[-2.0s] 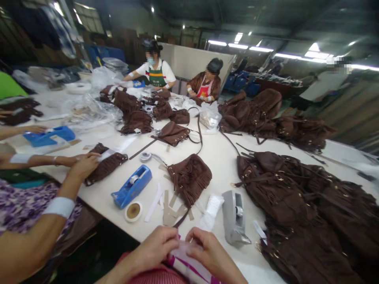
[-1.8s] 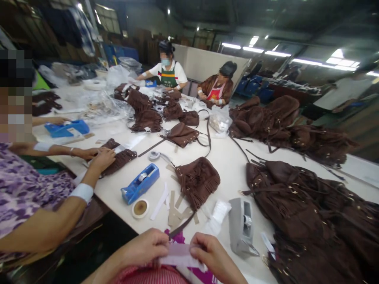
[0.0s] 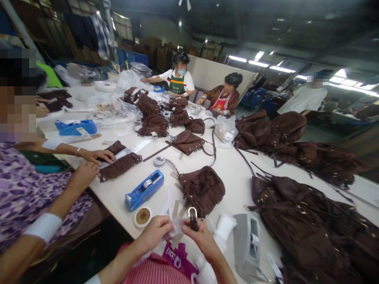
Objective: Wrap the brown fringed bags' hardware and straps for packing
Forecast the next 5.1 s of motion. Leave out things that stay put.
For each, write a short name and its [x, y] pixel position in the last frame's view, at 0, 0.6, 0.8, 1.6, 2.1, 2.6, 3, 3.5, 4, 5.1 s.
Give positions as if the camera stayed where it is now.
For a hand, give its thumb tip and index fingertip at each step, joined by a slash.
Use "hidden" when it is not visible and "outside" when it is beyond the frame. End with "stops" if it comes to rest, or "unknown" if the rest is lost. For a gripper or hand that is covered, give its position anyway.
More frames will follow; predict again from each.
long translucent plastic sleeve: [174, 230] [181, 228] [183, 229] [182, 245] [185, 244] [185, 245] [185, 247] [187, 244] [189, 246] [187, 250]
left hand: [174, 227]/[171, 233] [183, 223]/[180, 228] [186, 223]/[182, 230] [187, 240]/[182, 242] [188, 236]/[187, 243] [189, 243]/[185, 241] [190, 243]/[187, 241] [191, 242]/[189, 239] [191, 244]/[189, 242] [195, 243]/[192, 242]
right hand: [182, 227]/[181, 227] [196, 217]/[190, 220] [203, 213]/[195, 217] [199, 226]/[197, 239] [199, 228]/[197, 239] [199, 231]/[198, 240] [198, 233]/[196, 240] [200, 231]/[198, 237] [199, 233]/[199, 239] [196, 243]/[196, 247]

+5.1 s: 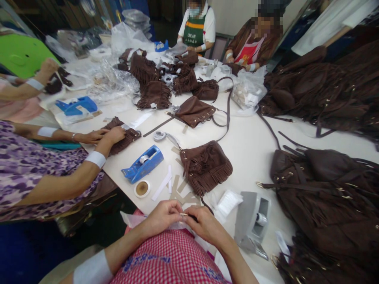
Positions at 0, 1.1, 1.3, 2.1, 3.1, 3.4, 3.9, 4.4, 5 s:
left hand: [183, 219]/[181, 217] [180, 227]/[183, 211] [179, 224]/[184, 208] [175, 232]/[175, 234] [178, 221]/[171, 228] [178, 218]/[169, 224] [178, 226]/[176, 225] [184, 221]/[180, 227] [187, 221]/[183, 224]
right hand: [185, 218]/[184, 222] [185, 224]/[183, 228] [185, 229]/[178, 228] [186, 231]/[181, 224] [191, 219]/[194, 226] [191, 220]/[195, 227] [193, 215]/[197, 222] [190, 216]/[191, 222] [197, 206]/[195, 210]

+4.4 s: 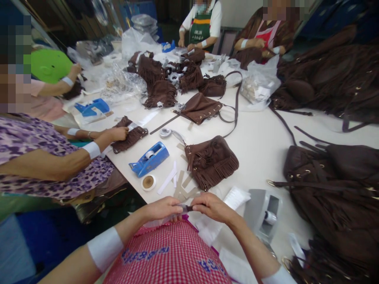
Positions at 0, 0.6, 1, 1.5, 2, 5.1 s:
long translucent plastic sleeve: [179, 210] [179, 212] [165, 225] [168, 217] [178, 216] [180, 210]
left hand: [186, 212]/[183, 218] [190, 212]/[185, 216] [193, 215]/[186, 224] [193, 210]/[184, 211] [198, 204]/[194, 207] [196, 190]/[196, 196]
right hand: [192, 208]/[194, 214] [199, 198]/[198, 203] unknown

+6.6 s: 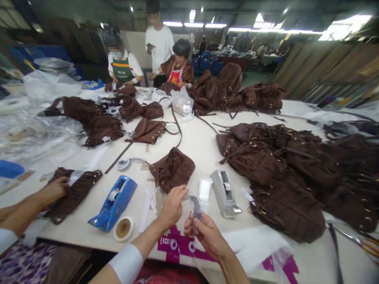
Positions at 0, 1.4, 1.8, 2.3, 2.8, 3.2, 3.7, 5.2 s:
brown fringed bag with strap: [172, 170] [174, 173] [174, 172] [174, 175] [174, 175] [174, 179] [174, 179] [176, 176]
long translucent plastic sleeve: [195, 207] [185, 195] [184, 192] [184, 195] [185, 194] [190, 200] [192, 202] [194, 197]
left hand: [183, 205]/[189, 195] [179, 201]/[184, 203] [183, 186]/[187, 197] [181, 192]/[183, 201] [185, 194]/[188, 196] [191, 206]/[191, 198] [190, 209]/[190, 199] [187, 196]/[193, 199]
right hand: [194, 219]/[190, 218] [188, 201]/[178, 194] [185, 198]/[178, 191] [184, 205]/[178, 198] [190, 196]/[187, 198] [193, 196]/[192, 200] [192, 199]/[195, 194] [152, 210]/[153, 208]

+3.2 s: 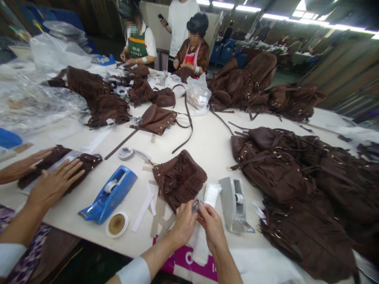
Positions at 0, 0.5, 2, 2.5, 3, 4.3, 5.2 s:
long translucent plastic sleeve: [196, 207] [197, 209] [201, 205] [200, 206] [198, 204] [192, 211] [194, 230]
small white paper strip: [152, 200] [152, 200] [152, 200] [155, 194] [160, 201] [212, 230] [194, 222]
left hand: [195, 214]/[196, 204] [194, 218]/[195, 204] [193, 203]/[198, 206] [192, 204]/[196, 208] [194, 200]/[196, 207] [195, 207]/[194, 214] [191, 223]/[193, 224]
right hand: [201, 205]/[198, 207] [199, 208]/[202, 201] [150, 207]/[151, 205] [153, 203]/[155, 206] [156, 206]/[157, 205] [217, 235]/[211, 241] [195, 233]/[194, 227]

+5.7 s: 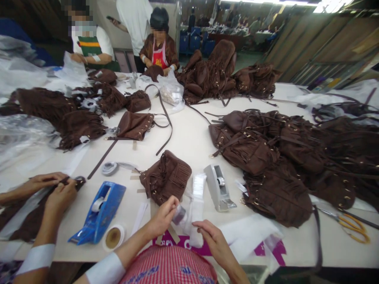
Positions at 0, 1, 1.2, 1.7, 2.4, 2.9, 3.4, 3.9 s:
long translucent plastic sleeve: [179, 215] [182, 228] [183, 228] [184, 231] [184, 235] [185, 229] [185, 232] [184, 229]
small white paper strip: [184, 219] [182, 222] [184, 223] [185, 226] [184, 231] [187, 224] [187, 225] [184, 226]
left hand: [176, 209]/[177, 210] [177, 220]/[180, 219] [179, 220]/[181, 219] [178, 224]/[183, 222] [179, 229]/[183, 227] [183, 221]/[185, 222] [183, 227]/[181, 225] [185, 224]/[183, 221]
right hand: [199, 229]/[193, 229] [185, 227]/[183, 217] [188, 229]/[186, 219] [186, 237]/[186, 219] [184, 231]/[185, 232] [187, 227]/[187, 229] [186, 234]/[184, 233] [184, 228]/[183, 226]

